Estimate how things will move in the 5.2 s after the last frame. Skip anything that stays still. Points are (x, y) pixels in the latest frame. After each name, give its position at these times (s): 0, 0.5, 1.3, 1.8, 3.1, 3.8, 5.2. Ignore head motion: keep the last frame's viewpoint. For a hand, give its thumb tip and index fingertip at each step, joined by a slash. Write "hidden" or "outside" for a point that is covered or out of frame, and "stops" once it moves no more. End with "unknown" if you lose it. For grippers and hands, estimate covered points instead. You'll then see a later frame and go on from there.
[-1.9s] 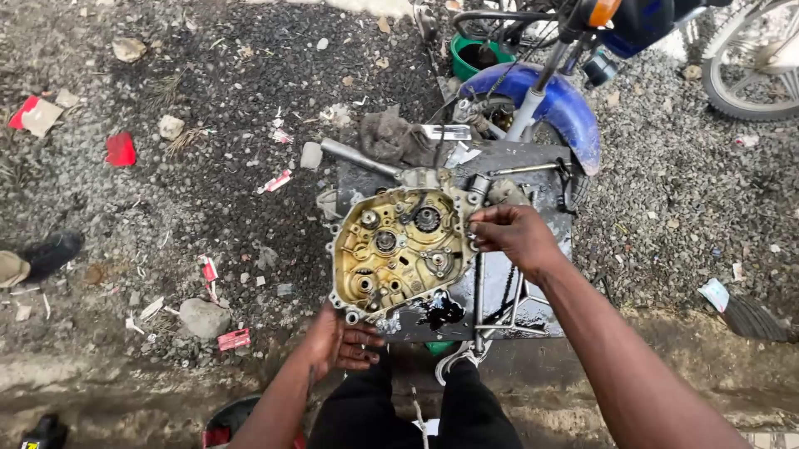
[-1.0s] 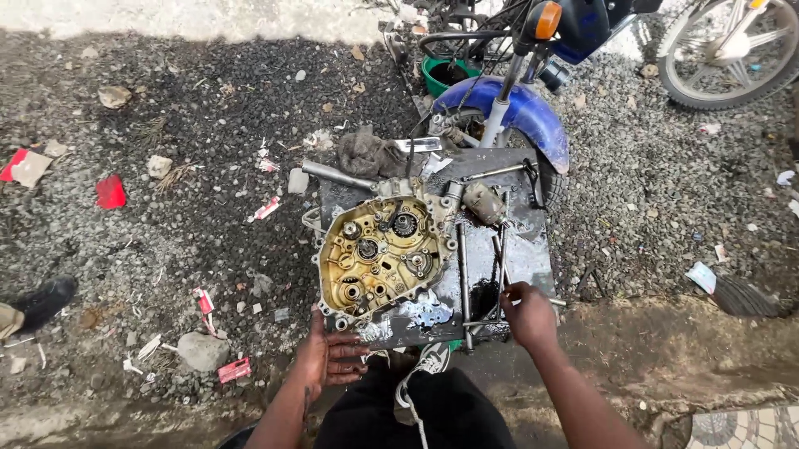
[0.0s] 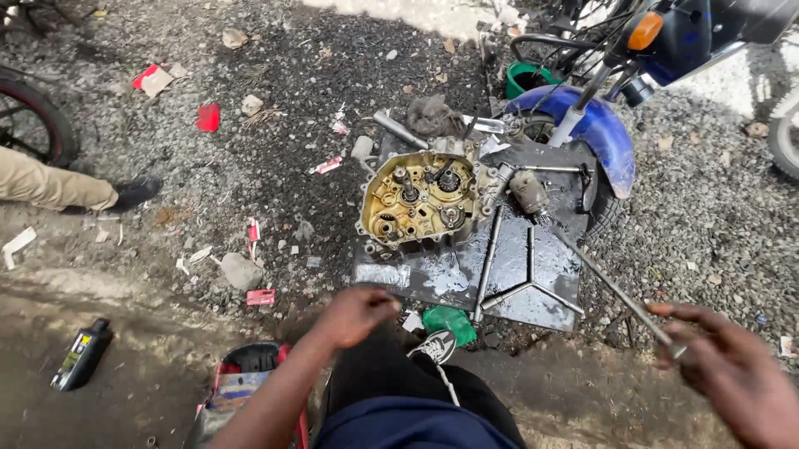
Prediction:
T-handle socket wrench: (608, 282) (548, 89) (490, 77) (473, 84) (406, 44) (455, 76) (422, 58)
left hand: (401, 305)/(399, 310) (533, 164)/(551, 157) (496, 156)/(503, 151) (486, 161)/(492, 154) (498, 115)/(501, 127) (490, 135)/(508, 145) (489, 124)/(482, 145)
right hand: (677, 331)/(650, 310) (621, 82)/(623, 103) (532, 85)/(500, 57) (535, 81)/(471, 79) (456, 63)/(478, 78) (484, 69)/(501, 82) (462, 94)/(490, 133)

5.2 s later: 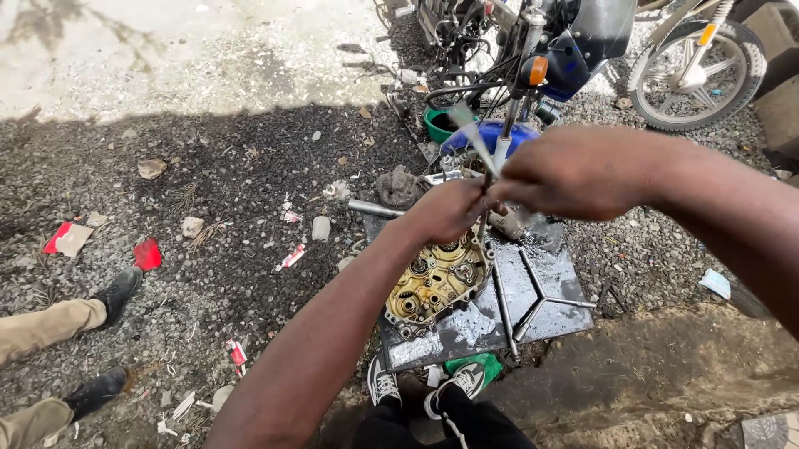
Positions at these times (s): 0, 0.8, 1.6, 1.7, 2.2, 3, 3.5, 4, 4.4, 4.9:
T-handle socket wrench: (488, 190) (502, 192) (489, 189) (491, 190) (485, 184) (484, 210) (476, 208) (488, 205) (502, 192) (508, 195)
left hand: (501, 198)/(493, 213) (498, 218)/(497, 224) (502, 206)/(491, 220) (496, 208)/(495, 224) (492, 206)/(486, 219) (396, 220)/(391, 218) (390, 244)/(391, 238) stops
right hand: (498, 193)/(521, 211) (480, 159)/(505, 164) (507, 183)/(541, 173) (473, 212)/(488, 194) (540, 172)/(545, 168) (472, 206)/(481, 177) (441, 164)/(471, 174) (477, 160)/(490, 172) (504, 189)/(512, 173) (506, 174)/(520, 180)

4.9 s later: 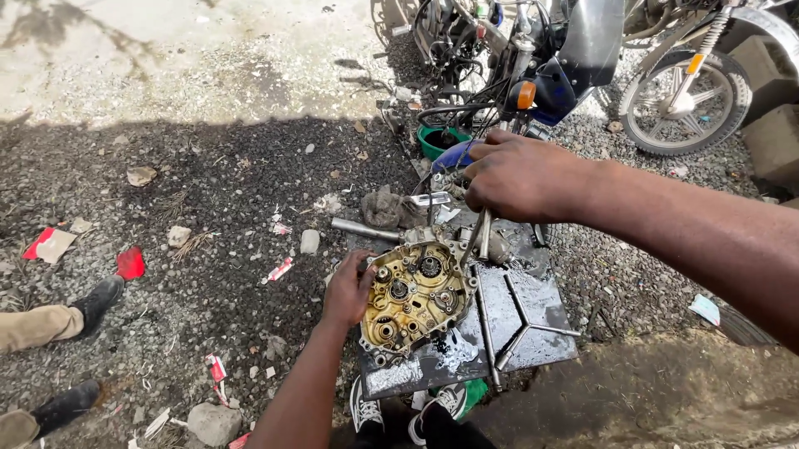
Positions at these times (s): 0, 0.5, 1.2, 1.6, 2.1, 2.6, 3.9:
T-handle socket wrench: (479, 222) (480, 216) (458, 239) (451, 237) (455, 232) (475, 230) (461, 234)
right hand: (478, 200)/(493, 207) (493, 201)/(496, 199) (431, 229)/(464, 223) (425, 213)/(459, 214) (430, 183)/(461, 202) (486, 200)/(499, 214) (437, 201)/(471, 216)

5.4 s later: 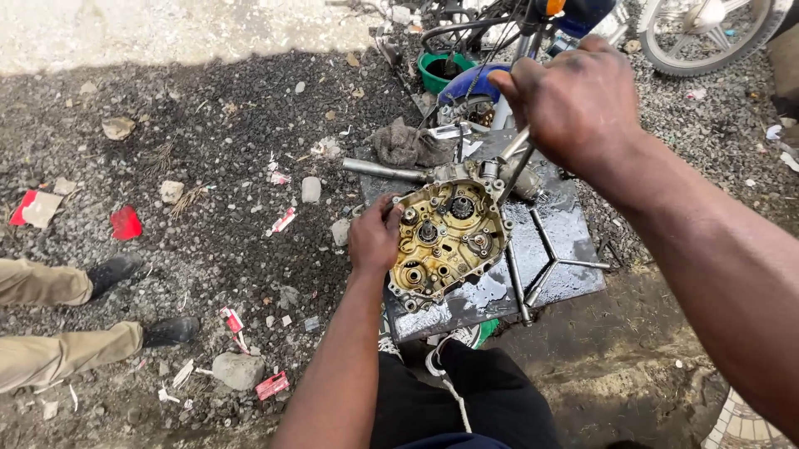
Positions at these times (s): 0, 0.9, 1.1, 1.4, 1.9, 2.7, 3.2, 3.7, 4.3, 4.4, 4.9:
T-handle socket wrench: (526, 158) (555, 160) (531, 168) (501, 189) (538, 304) (573, 338) (575, 357) (577, 354) (586, 364) (586, 365) (584, 355)
left hand: (398, 210)/(393, 197) (421, 207)/(396, 174) (485, 229)/(489, 193) (483, 246)/(486, 235) (400, 322)/(408, 314) (395, 279)/(388, 271) (405, 294)/(396, 283) (406, 293)/(395, 277) (418, 272)/(385, 251) (420, 266)/(382, 245) (417, 267)/(385, 242)
right hand: (489, 77)/(539, 113) (605, 122)/(618, 119) (584, 128)/(595, 121) (528, 168)/(515, 144) (648, 281)/(633, 262) (672, 360)/(657, 334) (659, 383)/(643, 357) (663, 387)/(651, 368) (665, 401)/(652, 382) (661, 403)/(653, 383) (659, 393)/(650, 374)

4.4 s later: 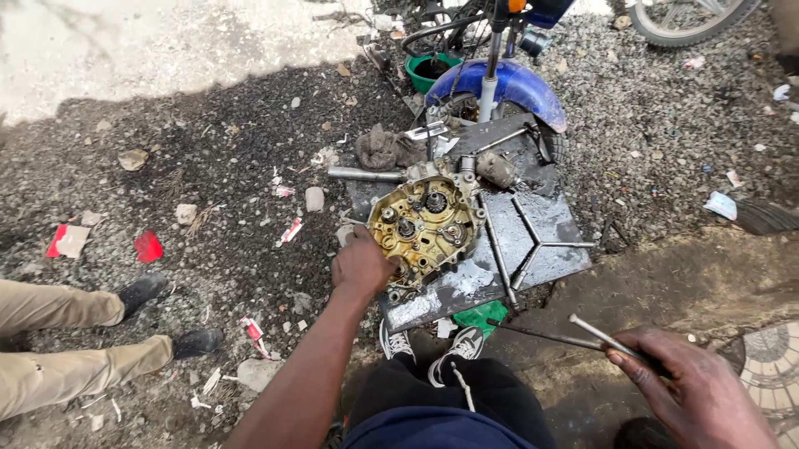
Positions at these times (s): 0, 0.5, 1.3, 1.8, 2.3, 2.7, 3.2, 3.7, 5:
T-handle socket wrench: (552, 335) (549, 327) (545, 322) (550, 326) (548, 324) (550, 318) (533, 317) (532, 312) (545, 320)
left hand: (402, 259)/(366, 243) (399, 260)/(368, 240) (401, 260)/(371, 242) (408, 258)/(363, 229) (403, 262)/(371, 241) (388, 266)/(368, 239) (386, 265)/(368, 239) (387, 267)/(366, 236) (390, 228)/(400, 221)
right hand: (618, 364)/(612, 347) (615, 355)/(610, 339) (612, 348)/(605, 336) (609, 352)/(610, 340) (611, 355)/(601, 333) (613, 342)/(606, 320) (597, 335)/(588, 316) (594, 328)/(588, 314) (607, 338)/(598, 321)

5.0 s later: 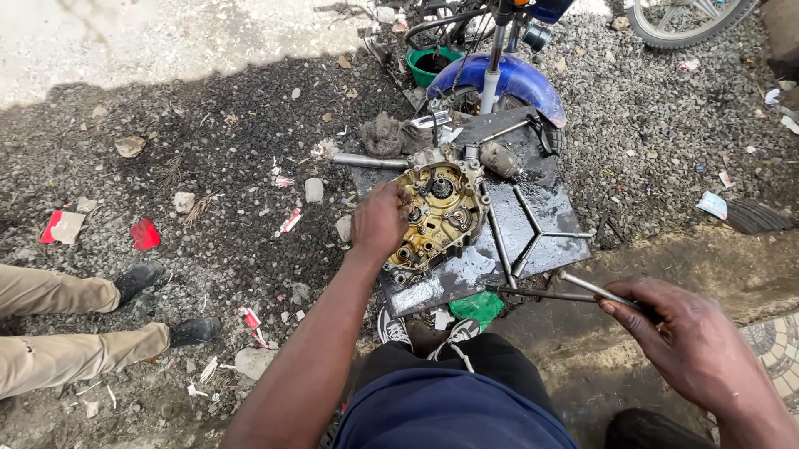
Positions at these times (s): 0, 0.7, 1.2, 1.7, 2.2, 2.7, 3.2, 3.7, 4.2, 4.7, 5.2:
T-handle socket wrench: (547, 294) (545, 297) (597, 280) (625, 281) (632, 285) (628, 256) (578, 207) (539, 222) (526, 209) (526, 203) (526, 202)
left hand: (394, 210)/(404, 203) (406, 209)/(407, 208) (422, 182)/(454, 182) (431, 181)/(447, 184) (429, 179)/(446, 181) (447, 191)/(456, 169) (480, 252)/(492, 238) (475, 253)/(477, 236) (470, 250)/(473, 235) (470, 253)/(474, 229) (475, 246)/(474, 230)
right hand: (607, 310)/(598, 295) (606, 311)/(598, 295) (665, 301)/(655, 280) (697, 302)/(688, 282) (704, 306)/(691, 286) (700, 274)/(688, 258) (618, 236)/(609, 228) (585, 270)/(579, 286) (582, 265)/(567, 262) (564, 256)/(562, 258) (560, 246)/(562, 249)

